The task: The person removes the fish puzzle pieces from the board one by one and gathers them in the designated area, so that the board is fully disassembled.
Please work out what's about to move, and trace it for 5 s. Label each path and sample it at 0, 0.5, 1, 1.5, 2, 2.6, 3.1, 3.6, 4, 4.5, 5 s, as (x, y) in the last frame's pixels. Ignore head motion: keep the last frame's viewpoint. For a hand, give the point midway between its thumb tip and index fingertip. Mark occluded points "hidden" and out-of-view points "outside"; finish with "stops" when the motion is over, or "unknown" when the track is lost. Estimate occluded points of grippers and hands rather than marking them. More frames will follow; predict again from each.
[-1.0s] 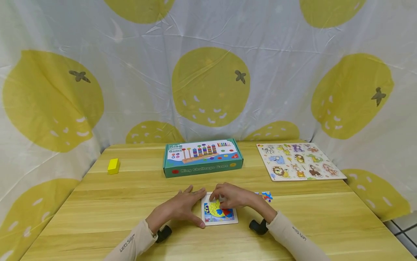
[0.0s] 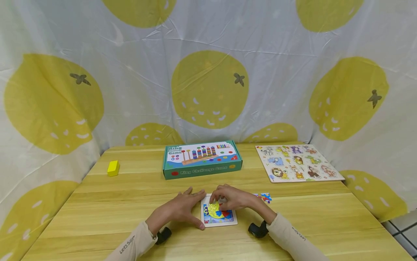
yellow puzzle piece with black-and-white fish tail: (209, 210) (210, 209) (209, 209) (208, 207) (214, 200) (237, 199) (243, 207) (247, 210) stops
right hand: (211, 209) (209, 208) (208, 208) (207, 207) (212, 200) (235, 199) (243, 206) (245, 209) stops

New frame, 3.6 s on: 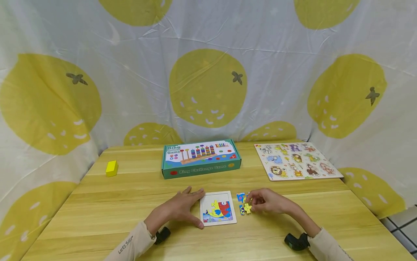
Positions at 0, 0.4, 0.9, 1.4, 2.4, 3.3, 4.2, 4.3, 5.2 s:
right hand: (245, 208) (246, 209) (246, 209) (246, 209) (226, 198) (214, 205) stops

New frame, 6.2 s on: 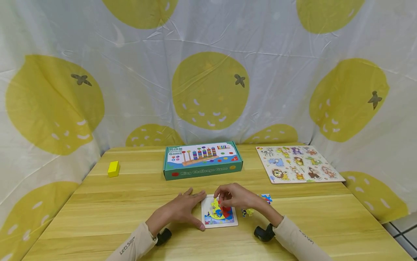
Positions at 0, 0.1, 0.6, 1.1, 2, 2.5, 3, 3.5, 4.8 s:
yellow fish-body puzzle piece with blue fin: (217, 207) (217, 207) (221, 203) (235, 199) (259, 208) (259, 209) (259, 210) (258, 210) (259, 214)
right hand: (213, 203) (213, 203) (217, 200) (232, 197) (257, 205) (257, 207) (256, 208) (256, 208) (244, 200)

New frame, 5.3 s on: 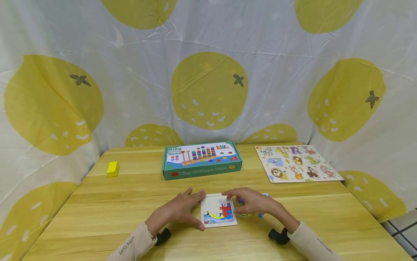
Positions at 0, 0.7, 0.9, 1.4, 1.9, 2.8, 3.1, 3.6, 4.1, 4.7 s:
red puzzle piece with fish eye: (225, 208) (226, 208) (226, 209) (226, 209) (226, 209) (227, 204) (231, 199) (245, 198) (262, 202) (269, 206)
right hand: (223, 204) (222, 209) (222, 211) (223, 211) (222, 211) (222, 205) (226, 202) (241, 200) (259, 203) (268, 209)

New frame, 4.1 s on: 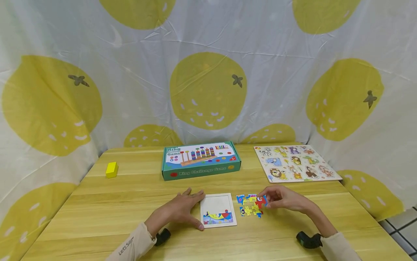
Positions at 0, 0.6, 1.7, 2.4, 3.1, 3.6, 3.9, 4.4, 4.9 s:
red puzzle piece with fish eye: (261, 202) (268, 206) stops
right hand: (258, 203) (267, 209) (266, 210) (266, 210) (266, 209) (265, 206) (265, 203) (248, 195) (219, 196)

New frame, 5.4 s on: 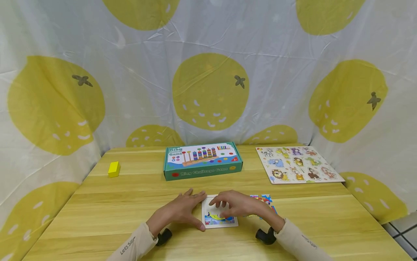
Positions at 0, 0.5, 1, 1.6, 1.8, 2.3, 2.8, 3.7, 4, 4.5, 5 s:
light blue corner puzzle piece with red coral: (210, 220) (210, 220) (210, 220) (210, 219) (210, 219) (209, 219) (209, 219) (209, 218) (211, 218) (224, 216) (242, 217)
right hand: (211, 212) (208, 218) (208, 218) (208, 217) (207, 216) (205, 216) (205, 216) (205, 215) (208, 214) (221, 212) (237, 213)

